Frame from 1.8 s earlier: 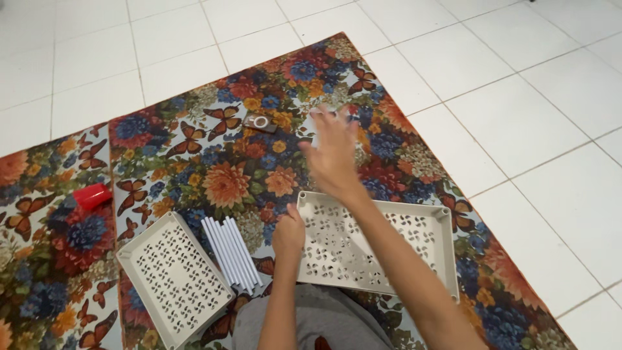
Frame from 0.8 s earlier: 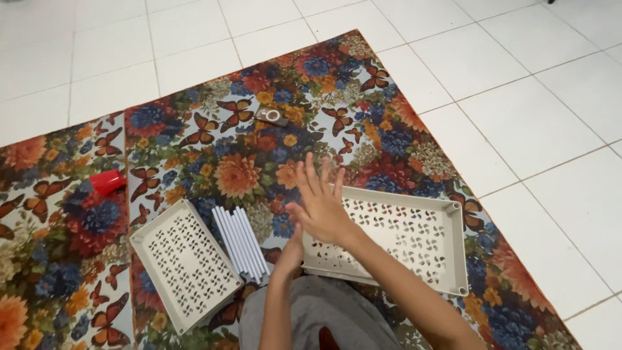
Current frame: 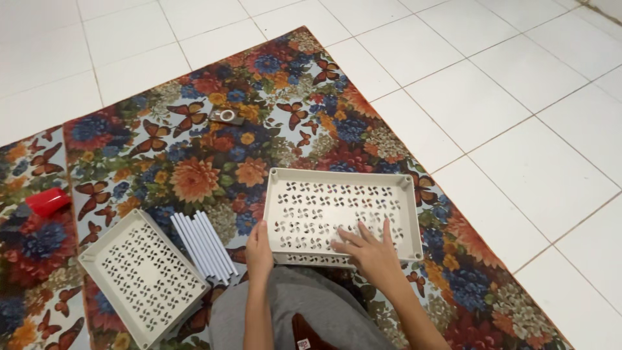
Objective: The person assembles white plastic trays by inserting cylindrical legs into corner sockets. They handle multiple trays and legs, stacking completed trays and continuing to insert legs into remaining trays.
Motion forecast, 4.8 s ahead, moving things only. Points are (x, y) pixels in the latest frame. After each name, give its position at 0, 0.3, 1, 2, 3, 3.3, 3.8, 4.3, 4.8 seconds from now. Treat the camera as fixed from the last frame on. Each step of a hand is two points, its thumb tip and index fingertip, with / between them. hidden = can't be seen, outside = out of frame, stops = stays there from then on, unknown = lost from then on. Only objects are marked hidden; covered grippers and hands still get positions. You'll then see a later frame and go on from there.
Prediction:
white tiered tray rack: (340, 216) (324, 199) (334, 184) (334, 184) (338, 182) (334, 180) (334, 183) (329, 185) (335, 183)
white cylindrical leg: hidden hidden (226, 240) (247, 198) (274, 208) (277, 207) (271, 199) (276, 214) (279, 226)
left hand: (263, 225)/(268, 223) (260, 228)/(260, 224) (222, 269)/(206, 258) (247, 251)/(250, 242) (268, 230)/(272, 221) (268, 231)/(275, 220) (293, 223)/(279, 204) (291, 223)/(293, 228) (294, 241)/(259, 240)
right hand: (352, 258)/(331, 241) (349, 225)/(342, 208) (239, 252)/(235, 247) (255, 245)/(254, 231) (259, 222)/(271, 238) (260, 224)/(268, 239) (238, 202)/(252, 198) (254, 211)/(276, 228) (347, 217)/(351, 196)

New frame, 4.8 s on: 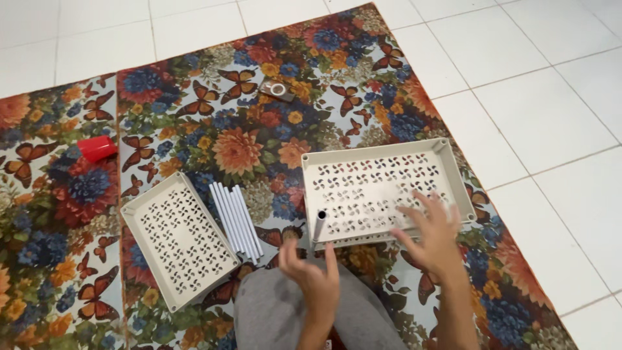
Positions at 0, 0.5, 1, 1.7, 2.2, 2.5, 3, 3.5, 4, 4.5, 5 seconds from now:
white tiered tray rack: (384, 192) (361, 183) (351, 195) (356, 172) (350, 164) stops
white cylindrical leg: (319, 228) (264, 145) (273, 121) (308, 67) (313, 61) stops
white cylindrical leg: hidden hidden hidden hidden (248, 225) (259, 225) (256, 228) (299, 213) (351, 170) (325, 202) (328, 204)
left hand: (332, 247)/(296, 239) (362, 235)/(334, 214) (360, 248)/(326, 220) (333, 238)/(325, 226) (262, 254)/(252, 244) (243, 258)/(235, 250) (251, 257)/(245, 248) (271, 251)/(262, 234) (317, 229)/(310, 216) (317, 229)/(311, 220) (318, 233)/(313, 221)
right hand: (392, 231)/(399, 210) (368, 235)/(377, 234) (399, 213)/(402, 201) (362, 248)/(375, 213) (277, 258)/(276, 252) (268, 245)/(270, 235) (266, 251)/(271, 241) (289, 245)/(285, 241) (327, 180)/(332, 206) (305, 203)/(311, 222) (316, 192)/(321, 211)

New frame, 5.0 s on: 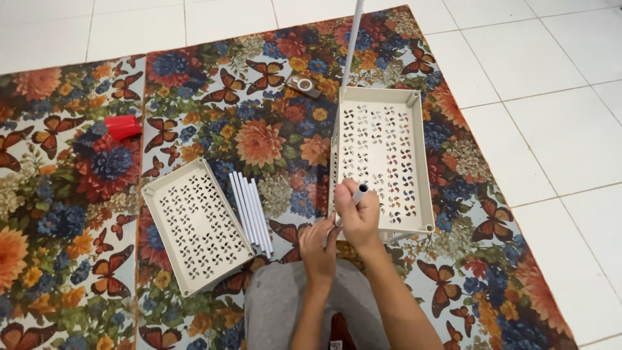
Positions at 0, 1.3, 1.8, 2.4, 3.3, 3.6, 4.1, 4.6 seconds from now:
white tiered tray rack: (380, 161) (390, 161) (390, 161) (378, 160) (377, 159) (378, 152) (362, 157) (394, 178)
white cylindrical leg: (353, 44) (353, 44) (353, 44) (353, 44) (353, 44) (384, 46) (415, 47) (529, 106)
white cylindrical leg: (356, 197) (358, 203) (358, 203) (358, 203) (358, 203) (331, 173) (288, 127) (341, 84)
white cylindrical leg: hidden (262, 211) (282, 221) (535, 190) (462, 202) (442, 203) (341, 193) (308, 171)
left hand: (335, 229)/(332, 216) (260, 251)/(257, 241) (285, 258)/(282, 243) (407, 220)/(386, 217) (405, 218)/(389, 212) (386, 216)/(367, 208) (348, 222)/(323, 203) (339, 207)/(300, 199)
right hand: (340, 186)/(344, 206) (276, 242)/(281, 232) (302, 261)/(300, 245) (461, 194)/(450, 205) (423, 192)/(423, 212) (405, 214)/(410, 210) (396, 191)/(390, 169) (410, 219)/(412, 209)

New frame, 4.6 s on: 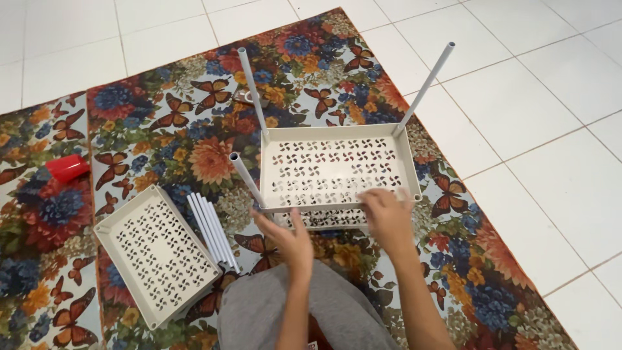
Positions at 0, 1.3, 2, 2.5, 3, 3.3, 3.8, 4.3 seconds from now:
white tiered tray rack: (337, 172) (316, 173) (316, 173) (316, 173) (318, 167) (318, 166) (319, 170) (321, 163)
white cylindrical leg: (426, 87) (431, 143) stops
white cylindrical leg: (253, 89) (287, 65) stops
white cylindrical leg: (247, 180) (220, 107) stops
white cylindrical leg: (224, 236) (224, 236) (228, 234) (346, 214) (405, 184) (392, 192) (381, 214) (395, 216)
left hand: (292, 209)/(253, 208) (218, 254)/(209, 243) (220, 262)/(213, 253) (315, 248)/(307, 233) (341, 231)/(346, 224) (342, 231)/(346, 226) (348, 233)/(345, 228) (351, 239)/(348, 229)
right hand: (363, 208)/(362, 199) (241, 247)/(242, 239) (240, 263)/(245, 254) (332, 246)/(331, 240) (375, 193)/(378, 213) (360, 203)/(367, 226) (350, 213)/(355, 230) (379, 207)/(386, 233)

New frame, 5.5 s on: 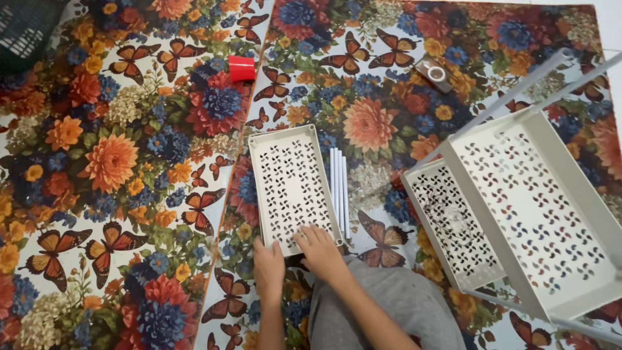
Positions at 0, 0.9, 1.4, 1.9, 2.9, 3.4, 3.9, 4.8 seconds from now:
white tiered tray rack: (530, 214) (530, 214) (530, 214) (530, 214) (530, 214) (530, 214) (530, 214) (484, 208)
white perforated tray: (294, 190) (300, 210) (575, 196) (607, 195) (605, 164) (615, 162) outside (591, 170)
white cylindrical leg: (505, 97) (505, 97) (505, 97) (505, 97) (505, 97) (505, 97) (505, 97) (487, 122)
left hand: (276, 240)/(258, 237) (250, 227)/(254, 205) (487, 149)/(446, 114) (531, 129)/(485, 111) (535, 106)/(481, 91) (536, 122)/(501, 110) (603, 248)/(581, 211) (549, 263)/(546, 230)
right hand: (305, 259)/(296, 235) (387, 315)/(375, 303) (579, 342)/outside (577, 314)/outside (584, 308)/outside (600, 311)/outside (603, 318)/outside (577, 313)/outside

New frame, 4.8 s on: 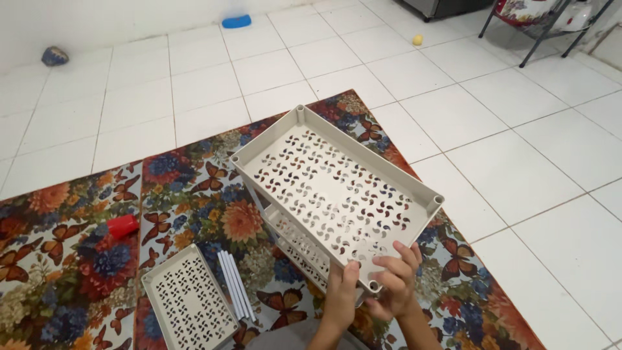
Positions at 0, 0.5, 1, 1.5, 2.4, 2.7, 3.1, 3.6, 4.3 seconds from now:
white tiered tray rack: (301, 248) (339, 273) (298, 278) hidden hidden (282, 282) (302, 213) (301, 197) (300, 178)
white perforated tray: (335, 196) (325, 185) (316, 184) (318, 197) (313, 199) (317, 193) (348, 185) (349, 202) (346, 180)
left hand: (352, 265)/(350, 242) (268, 240)/(285, 234) (344, 276)/(343, 253) (368, 301)/(360, 283) (331, 290)/(329, 274) (263, 265)/(254, 247) (344, 279)/(345, 259) (346, 280)/(343, 273) (348, 277)/(349, 266)
right hand: (364, 292)/(379, 271) (375, 261)/(378, 234) (390, 256)/(381, 243) (400, 297)/(363, 278) (363, 276)/(355, 268) (292, 295)/(296, 268) (397, 241)/(391, 249) (357, 282)/(370, 284) (353, 261)/(364, 266)

